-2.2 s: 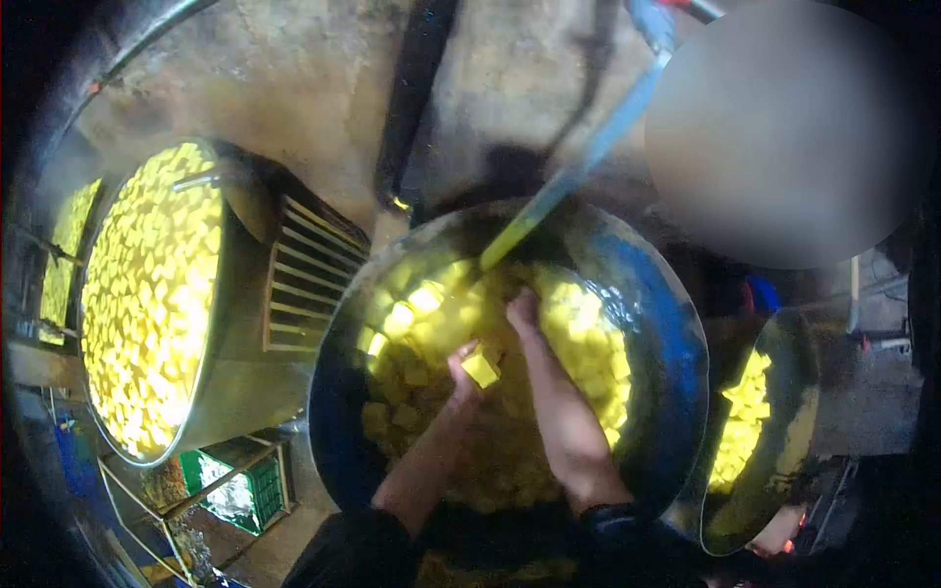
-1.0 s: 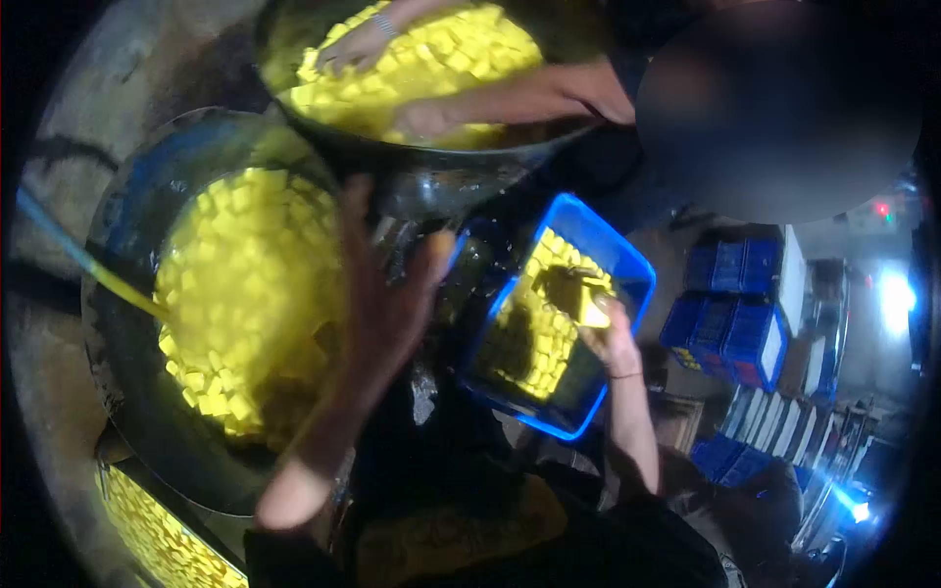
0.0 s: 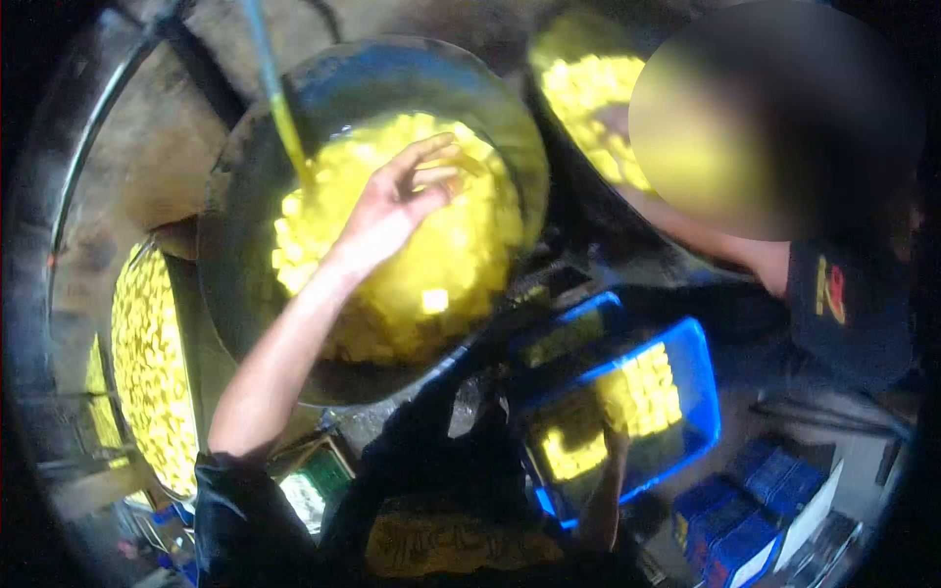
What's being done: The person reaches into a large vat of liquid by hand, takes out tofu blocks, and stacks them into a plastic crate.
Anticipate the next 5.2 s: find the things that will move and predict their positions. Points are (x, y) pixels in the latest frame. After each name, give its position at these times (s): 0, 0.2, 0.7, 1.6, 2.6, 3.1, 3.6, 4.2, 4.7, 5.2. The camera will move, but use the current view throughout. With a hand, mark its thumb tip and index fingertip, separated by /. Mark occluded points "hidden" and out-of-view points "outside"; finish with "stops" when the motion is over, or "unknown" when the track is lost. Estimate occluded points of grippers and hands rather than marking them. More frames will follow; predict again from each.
handful of yellow tofu blocks: hidden hidden hidden (354, 211) (350, 215) (341, 188) (502, 219) (655, 436) (621, 428) hidden
left hand: (449, 193)/(454, 140) (386, 257)/(390, 237) (391, 311)/(399, 302) (342, 199)/(361, 196) (330, 210)/(345, 196) (327, 188)/(346, 175) (466, 124)/(535, 150) (594, 431)/(595, 415) (590, 434)/(597, 409) (542, 441)/(559, 401)
right hand: (600, 410)/(620, 410) (588, 330)/(597, 318) (436, 287)/(433, 279) (368, 177)/(371, 168) (380, 177)/(386, 158) (328, 185)/(332, 168) (477, 238)/(488, 183) (666, 429)/(658, 424) (615, 410)/(637, 424) (617, 411)/(631, 415)

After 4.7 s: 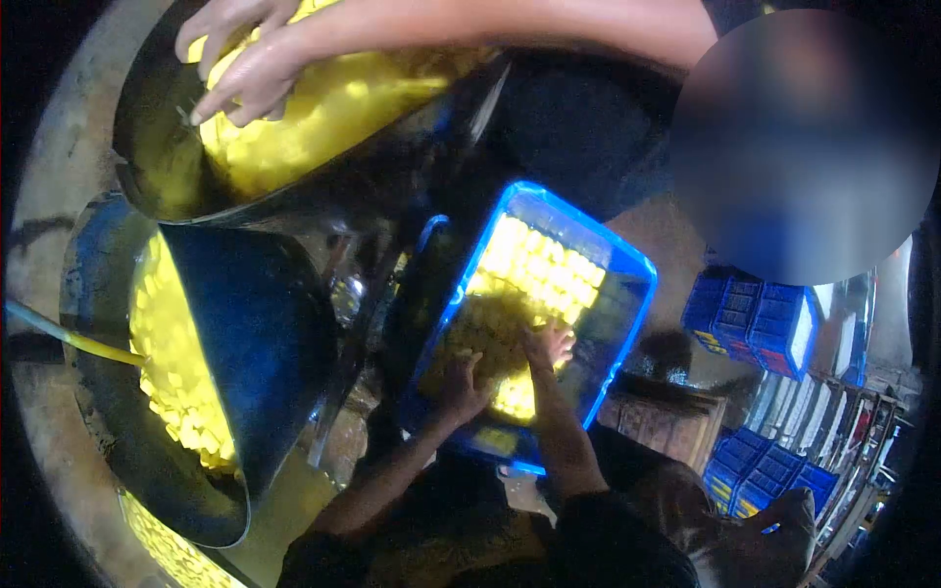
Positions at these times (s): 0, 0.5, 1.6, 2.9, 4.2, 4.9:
handful of yellow tofu blocks: hidden hidden hidden (140, 358) (123, 359) (573, 401)
left hand: (492, 380)/(479, 352) (321, 510)/(307, 462) (227, 357)/(217, 341) (135, 362)/(131, 348) (131, 347)/(132, 325) (492, 368)/(502, 345)
right hand: (520, 322)/(557, 315) (522, 321)/(541, 313) (212, 319)/(212, 315) (141, 364)/(139, 347) (109, 390)/(96, 365) (582, 397)/(573, 377)

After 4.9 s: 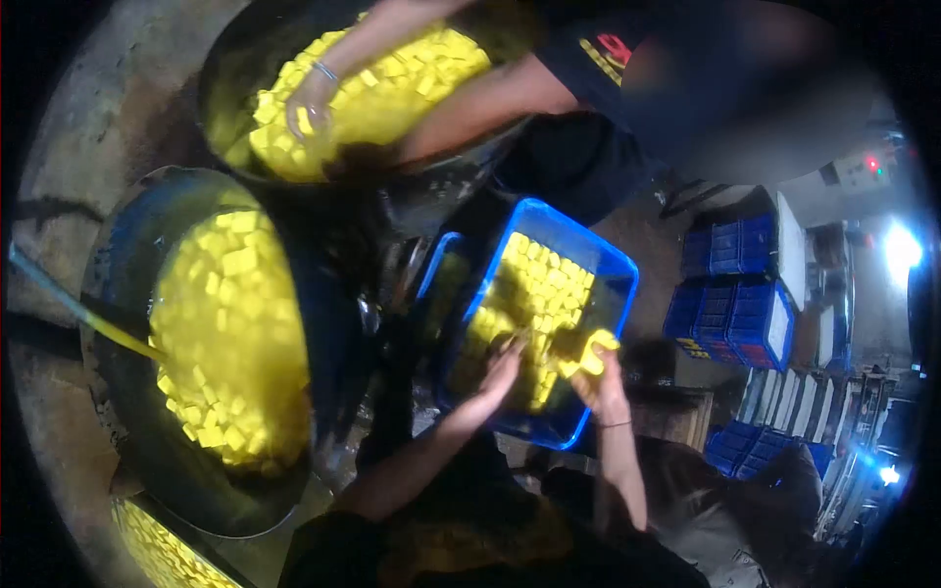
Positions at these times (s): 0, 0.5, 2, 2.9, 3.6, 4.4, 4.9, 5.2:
handful of yellow tofu blocks: (587, 353) (500, 310) hidden hidden hidden hidden hidden hidden
left hand: (517, 338)/(520, 324) (500, 338)/(494, 321) (494, 306)/(495, 292) (508, 316)/(511, 307) (541, 346)/(540, 342) (533, 354)/(533, 342) (521, 360)/(521, 344) (506, 372)/(502, 352)
right hand: (594, 346)/(584, 335) (494, 298)/(490, 299) (518, 303)/(522, 296) (546, 341)/(553, 333) (556, 347)/(560, 347) (544, 331)/(567, 319) (554, 312)/(567, 299) (549, 310)/(559, 302)

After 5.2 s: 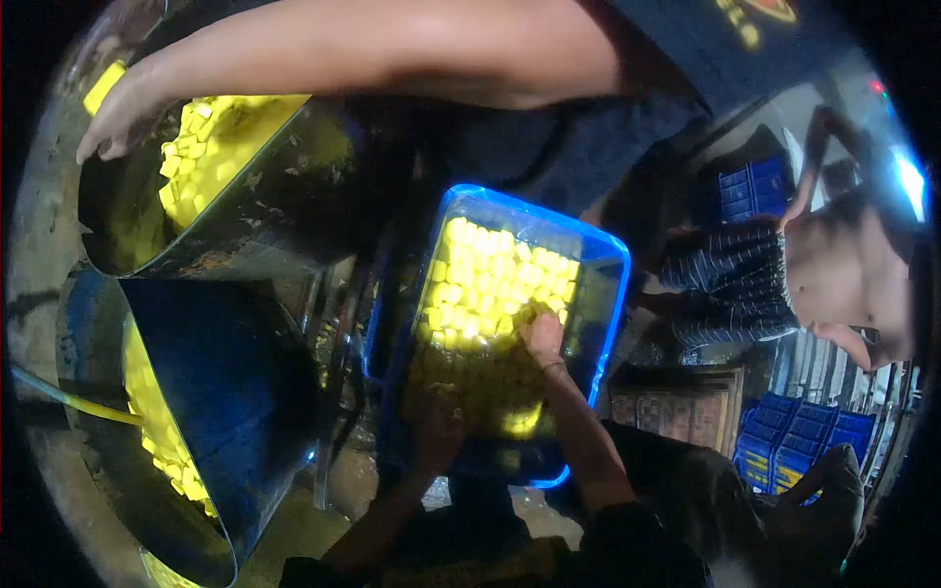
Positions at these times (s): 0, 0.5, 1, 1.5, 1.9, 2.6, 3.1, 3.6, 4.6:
left hand: (459, 411)/(450, 386) (436, 434)/(426, 414) (390, 464)/(377, 443) (375, 480)/(368, 471) (371, 493)/(360, 480) (492, 324)/(498, 308) (490, 323)/(495, 304) (500, 328)/(490, 302) (485, 329)/(479, 305)
right hand: (522, 317)/(535, 304) (529, 312)/(534, 310) (502, 344)/(512, 340) (497, 352)/(505, 346) (486, 353)/(490, 348) (507, 328)/(515, 330) (503, 330)/(517, 327) (508, 318)/(520, 317) (491, 312)/(507, 305)

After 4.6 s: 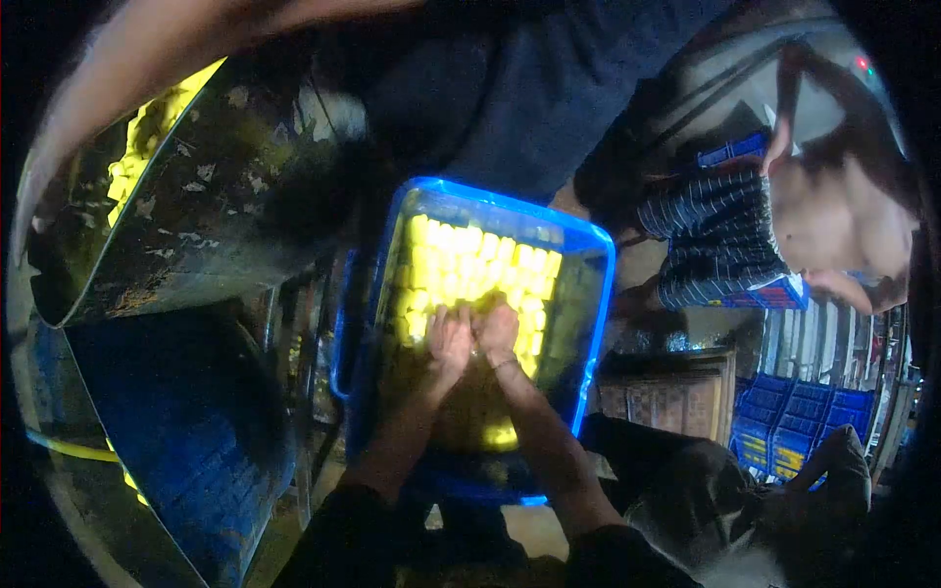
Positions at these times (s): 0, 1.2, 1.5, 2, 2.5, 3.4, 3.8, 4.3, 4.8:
left hand: (469, 329)/(460, 304) (468, 326)/(454, 307) (465, 344)/(441, 319) (386, 488)/(367, 467) outside outside (170, 574)/(172, 571) outside (181, 566)/(168, 550)
right hand: (474, 310)/(492, 302) (481, 318)/(494, 307) (474, 340)/(483, 328) (415, 355)/(430, 327) (380, 340)/(390, 317) outside outside/(172, 581) outside outside

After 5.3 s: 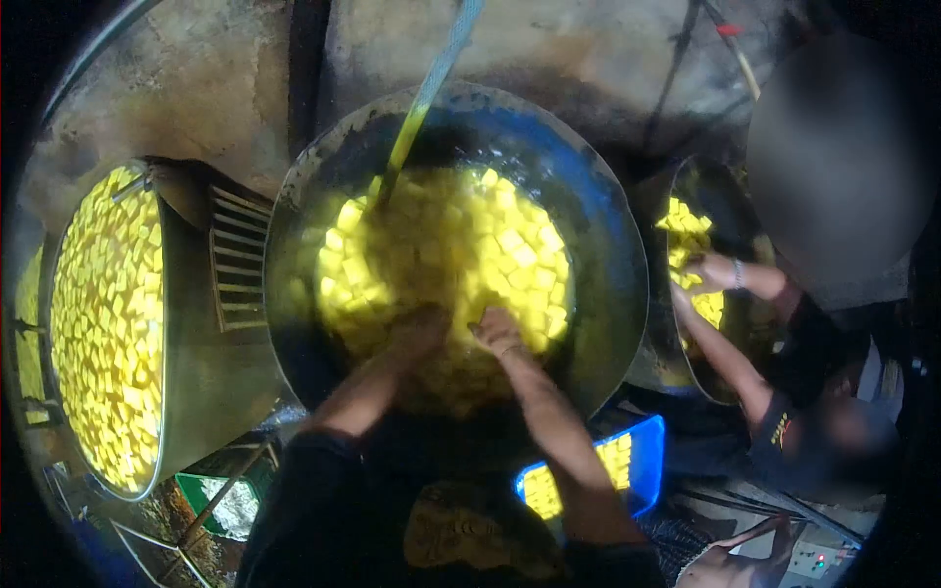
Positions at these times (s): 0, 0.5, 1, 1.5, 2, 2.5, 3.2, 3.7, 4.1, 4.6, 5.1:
handful of yellow tofu blocks: hidden hidden (429, 265) (440, 238) (414, 252) (522, 258) (544, 482) hidden hidden hidden hidden
left hand: (440, 327)/(438, 319) (460, 293)/(456, 279) (432, 268)/(439, 269) (420, 230)/(437, 224) (395, 251)/(411, 238) (518, 229)/(539, 232) (681, 338)/(673, 330) (502, 364)/(502, 347) (495, 375)/(499, 370) (473, 314)/(480, 313) (442, 242)/(449, 238)
right hand: (474, 324)/(485, 323) (467, 263)/(474, 254) (451, 229)/(453, 215) (431, 236)/(438, 220) (412, 204)/(417, 199) (514, 280)/(532, 228) (553, 483)/(552, 478) (628, 419)/(636, 411) (501, 331)/(498, 325) (474, 260)/(480, 250) (457, 249)/(462, 233)

